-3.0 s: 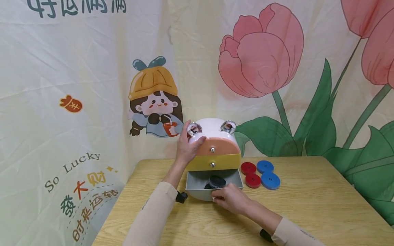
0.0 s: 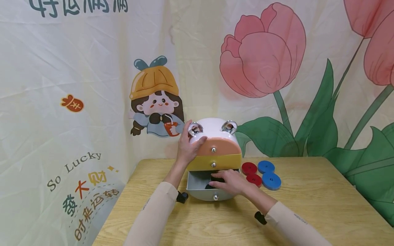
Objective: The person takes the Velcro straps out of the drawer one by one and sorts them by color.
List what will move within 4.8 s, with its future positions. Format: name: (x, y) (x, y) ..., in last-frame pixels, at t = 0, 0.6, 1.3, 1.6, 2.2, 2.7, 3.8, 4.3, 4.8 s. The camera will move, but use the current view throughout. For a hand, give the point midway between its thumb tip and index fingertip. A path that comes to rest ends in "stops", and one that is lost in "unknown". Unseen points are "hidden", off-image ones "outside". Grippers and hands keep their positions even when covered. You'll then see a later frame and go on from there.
black Velcro strap roll: (217, 180) (217, 180) (217, 180) (217, 181) (216, 180) (216, 178) (230, 159) (238, 152) (249, 150)
right hand: (201, 178) (202, 180) (203, 181) (203, 181) (202, 180) (202, 179) (217, 161) (224, 154) (235, 150)

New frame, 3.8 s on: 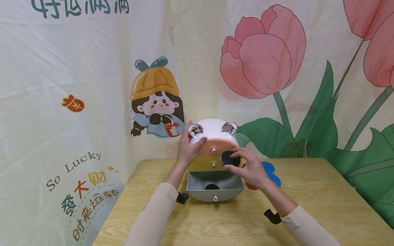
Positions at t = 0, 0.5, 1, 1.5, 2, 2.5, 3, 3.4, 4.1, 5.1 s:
black Velcro strap roll: (230, 159) (238, 153) (249, 151) (257, 151) (265, 151) (273, 154) (279, 159) (282, 163) (282, 165) (281, 167)
right hand: (217, 161) (224, 155) (235, 151) (243, 150) (251, 150) (258, 154) (264, 158) (268, 162) stops

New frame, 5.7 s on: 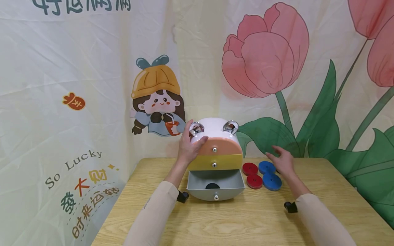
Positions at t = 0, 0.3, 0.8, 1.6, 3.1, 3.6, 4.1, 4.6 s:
right hand: (258, 149) (251, 146) (241, 143) (230, 144) (210, 159) (204, 169) (201, 177) (199, 184)

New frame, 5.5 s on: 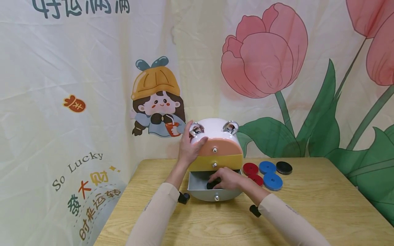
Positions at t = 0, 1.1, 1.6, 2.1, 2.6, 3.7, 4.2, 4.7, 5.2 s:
black Velcro strap roll: (214, 183) (214, 182) (213, 179) (214, 178) (215, 177) (230, 168) (240, 162) (253, 159) (264, 161)
right hand: (201, 185) (201, 184) (200, 179) (201, 176) (203, 176) (217, 167) (227, 163) (241, 158) (252, 159)

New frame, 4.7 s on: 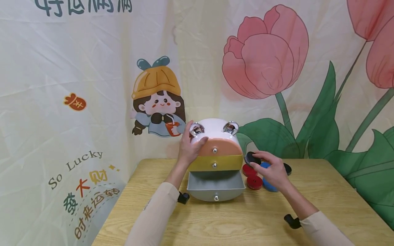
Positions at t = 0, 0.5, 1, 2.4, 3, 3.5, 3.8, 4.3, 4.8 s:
black Velcro strap roll: (253, 159) (264, 161) (274, 164) (288, 177) (289, 181) stops
right hand: (241, 159) (252, 160) (260, 162) (274, 172) (276, 178) (276, 178) (275, 178) (270, 171) (256, 163)

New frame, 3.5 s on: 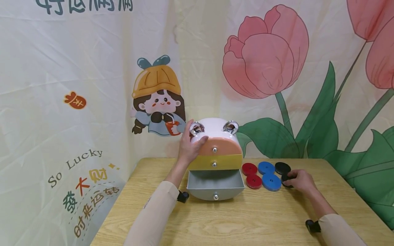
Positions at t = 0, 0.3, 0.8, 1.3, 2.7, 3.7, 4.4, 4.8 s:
right hand: (275, 178) (275, 177) (269, 170) (256, 162) (227, 165) (215, 176) (206, 182) (204, 190)

